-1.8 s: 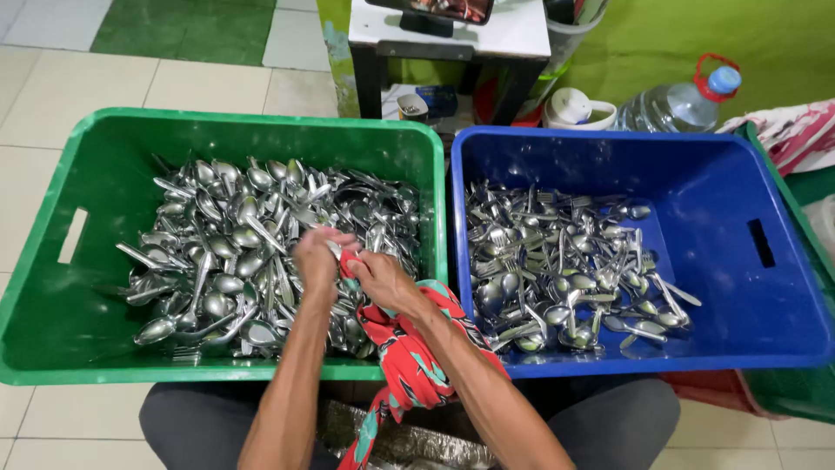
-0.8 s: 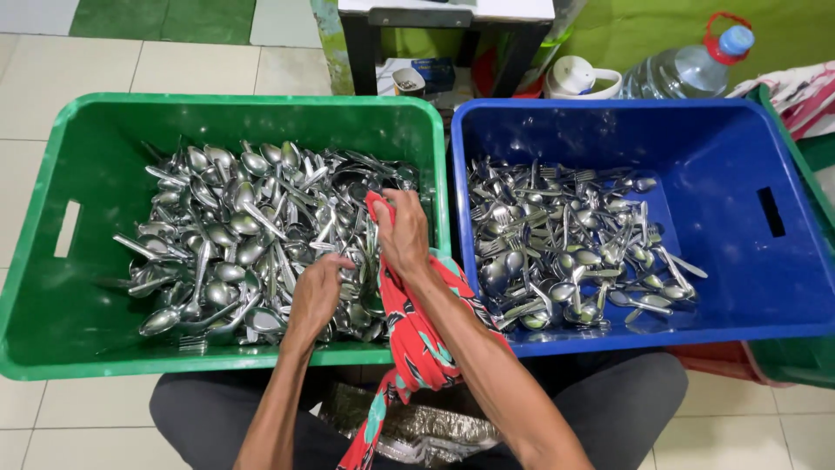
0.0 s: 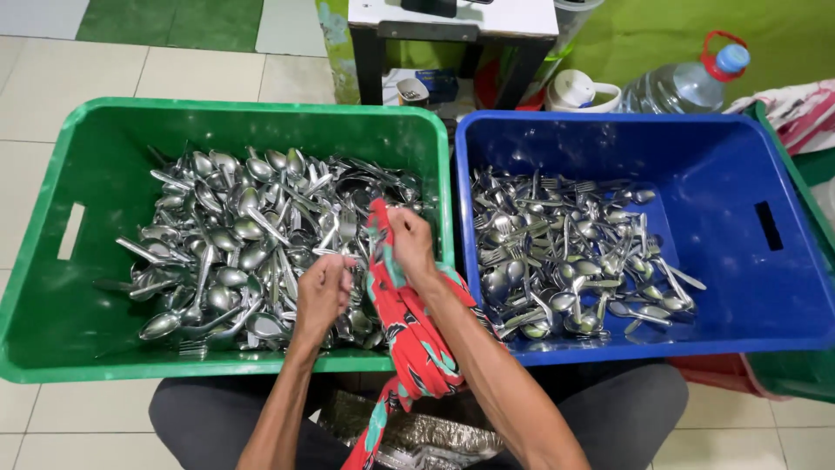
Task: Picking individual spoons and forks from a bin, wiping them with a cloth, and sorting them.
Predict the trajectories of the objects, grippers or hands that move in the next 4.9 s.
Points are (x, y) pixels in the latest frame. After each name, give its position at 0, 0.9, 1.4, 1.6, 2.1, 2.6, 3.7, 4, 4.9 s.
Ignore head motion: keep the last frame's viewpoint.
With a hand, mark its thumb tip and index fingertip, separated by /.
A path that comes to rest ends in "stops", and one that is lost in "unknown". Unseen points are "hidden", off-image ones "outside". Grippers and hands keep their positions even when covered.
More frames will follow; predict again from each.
metal fork: (346, 245) (315, 258) (324, 258) (324, 245) (323, 219) (661, 263) stops
left hand: (334, 262)/(352, 267) (289, 241)/(301, 232) (286, 232)/(290, 245) (324, 239)/(324, 250) (263, 219)/(276, 223) (332, 236)/(349, 235) (318, 264)/(336, 268) (323, 263)/(343, 279) (334, 269)/(344, 274)
right hand: (388, 217)/(380, 223) (343, 293)/(363, 299) (355, 241)/(369, 260) (332, 267)/(340, 245) (359, 305)/(374, 308) (368, 229)/(357, 251) (371, 212)/(373, 195) (336, 250)/(330, 244) (377, 210)/(376, 208)

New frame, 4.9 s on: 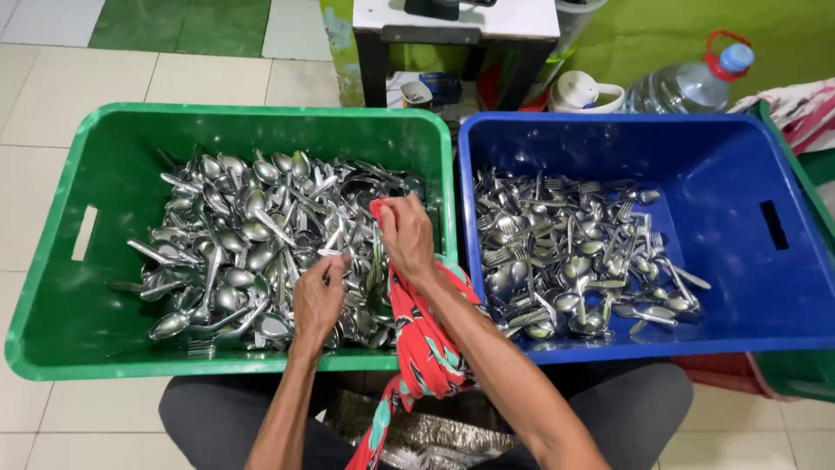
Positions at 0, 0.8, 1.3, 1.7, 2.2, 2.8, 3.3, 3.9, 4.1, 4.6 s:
metal spoon: (342, 248) (351, 243) (371, 242) (346, 227) (333, 260) (336, 251) (333, 242) (360, 250) (326, 232) (353, 259)
left hand: (339, 266)/(349, 272) (350, 265)/(358, 272) (366, 262)/(377, 272) (352, 220)/(332, 211) (306, 249)/(321, 251) (308, 221)/(328, 227) (324, 193)/(330, 216) (376, 252)/(365, 265) (358, 256)/(350, 268) (344, 260)/(362, 277)
right hand: (381, 208)/(380, 206) (356, 244)/(360, 245) (381, 207)/(363, 223) (357, 242)/(359, 259) (354, 289)/(363, 290) (359, 275)/(359, 281) (350, 266)/(366, 285) (376, 241)/(376, 226) (373, 241)/(382, 211) (365, 251)/(362, 236)

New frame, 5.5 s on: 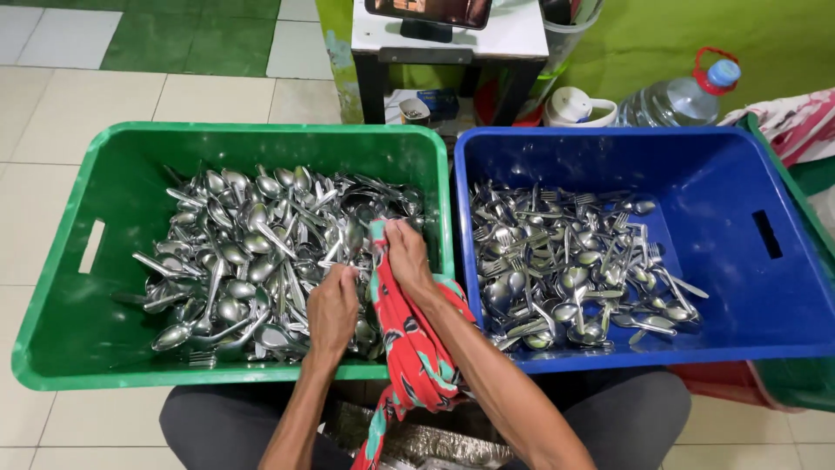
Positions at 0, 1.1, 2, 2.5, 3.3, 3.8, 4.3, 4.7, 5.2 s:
red patterned cloth: (415, 342) (419, 360) (412, 359) (416, 349) (414, 349) (417, 355) (413, 346) stops
metal spoon: (350, 248) (332, 266) hidden hidden hidden hidden hidden hidden hidden
metal spoon: hidden hidden hidden (322, 235) (348, 266) (341, 266) (360, 260) (364, 242) (358, 244)
left hand: (348, 276)/(356, 285) (328, 255)/(326, 256) (269, 249)/(272, 247) (304, 269)/(317, 267) (342, 281)/(356, 298) (339, 281)/(349, 295) (348, 281)/(357, 291) (362, 272)/(371, 282) (347, 269)/(359, 281)
right hand: (389, 225)/(383, 237) (351, 297)/(357, 291) (350, 294)/(361, 294) (365, 252)/(365, 240) (352, 262)/(353, 254) (361, 264)/(337, 255) (377, 230)/(372, 231) (385, 233)/(373, 227) (363, 255)/(359, 261)

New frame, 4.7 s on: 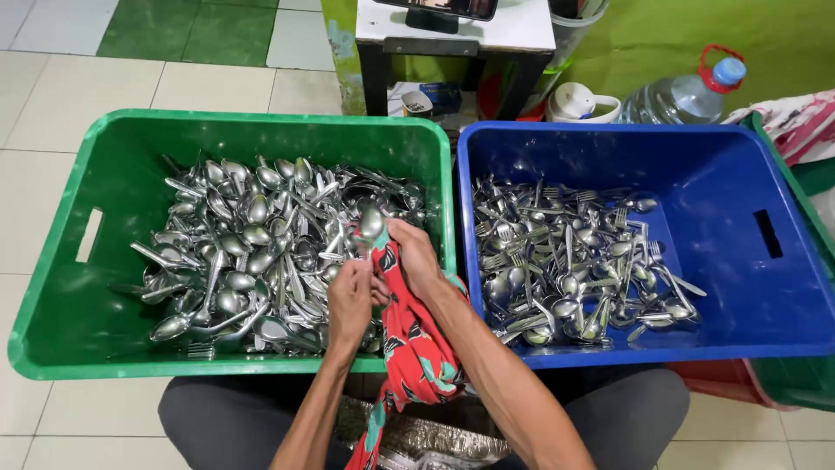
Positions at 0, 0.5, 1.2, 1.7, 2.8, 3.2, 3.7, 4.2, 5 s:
metal spoon: (369, 235) (364, 237) (347, 250) (326, 250) (337, 237) (387, 174) (314, 212) (353, 254) (341, 248)
left hand: (367, 265)/(376, 275) (353, 261)/(364, 274) (350, 224)/(371, 239) (298, 210)/(314, 228) (314, 215)/(325, 227) (392, 248)/(404, 256) (327, 220)/(361, 226) (348, 271)/(364, 290) (340, 277)/(352, 273)
right hand: (391, 226)/(379, 220) (368, 248)/(364, 253) (341, 258)/(351, 273) (342, 265)/(353, 283) (359, 266)/(365, 281) (393, 224)/(396, 234) (357, 266)/(355, 280) (360, 254)/(362, 255) (384, 235)/(374, 225)

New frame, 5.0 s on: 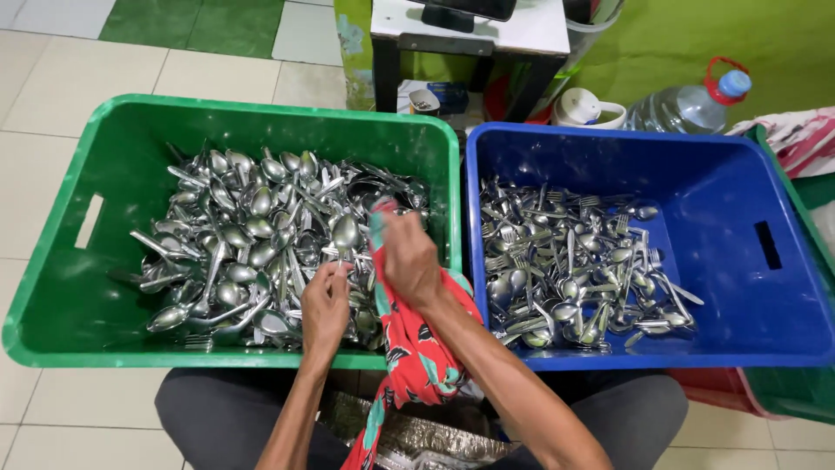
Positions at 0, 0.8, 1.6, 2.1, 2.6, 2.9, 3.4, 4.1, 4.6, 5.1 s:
red patterned cloth: (417, 342) (420, 349) (423, 352) (416, 348) (426, 314) (458, 329) (488, 314) (454, 326) (483, 316) (563, 286)
metal spoon: (343, 244) (357, 244) (316, 252) (442, 181) hidden hidden hidden hidden hidden hidden
left hand: (341, 274)/(353, 270) (354, 247)/(338, 238) (288, 219)/(316, 224) (374, 170)/(358, 141) (413, 285)/(412, 300) (430, 320)/(435, 335) (485, 327)/(506, 327) (363, 260)/(390, 284) (481, 303)/(448, 339) (506, 360)/(506, 309)
right hand: (387, 232)/(378, 222) (365, 256)/(370, 271) (334, 290)/(341, 285) (361, 277)/(360, 283) (442, 238)/(421, 224) (493, 287)/(463, 275) (577, 228)/(517, 245) (523, 245)/(527, 285) (513, 216)/(519, 187) (625, 251)/(595, 185)

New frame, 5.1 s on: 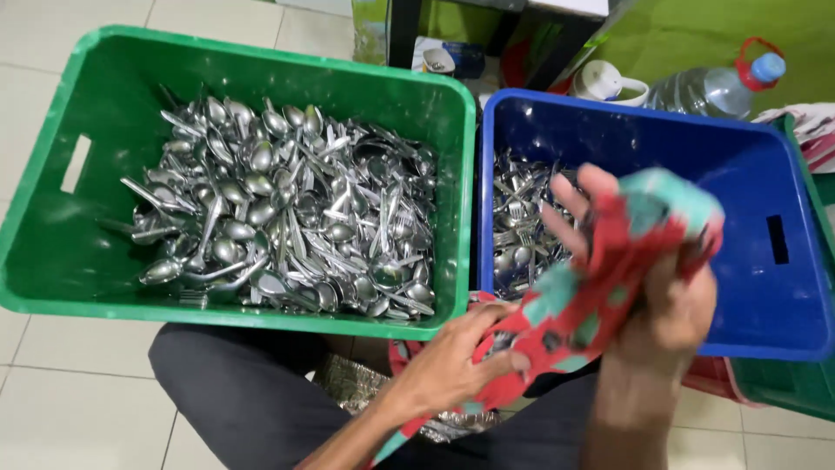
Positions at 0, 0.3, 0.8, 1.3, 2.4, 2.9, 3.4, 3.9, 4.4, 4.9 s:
red patterned cloth: (587, 290) (468, 259) (434, 304) (436, 311) (434, 319) (433, 316) (438, 320) (435, 319) (429, 303) (417, 311)
metal spoon: hidden hidden hidden hidden (360, 223) (369, 212) (358, 209) (378, 223) (345, 199) (393, 190)
left hand: (524, 362)/(519, 306) (447, 264)/(447, 279) (289, 247)/(265, 234) (252, 224)/(244, 226) (352, 244)/(362, 261) (342, 245)/(359, 260) (341, 245)/(354, 259) (357, 257)/(364, 265) (332, 240)/(346, 245) (381, 231)/(387, 246)
right hand: (665, 261)/(631, 186) (478, 111)/(481, 86) (423, 170)/(419, 172) (408, 186)/(408, 176) (368, 221)/(377, 219) (406, 183)/(405, 179) (369, 227)/(352, 211) (392, 190)/(389, 183) (418, 191)/(413, 184) (401, 216)/(395, 201)

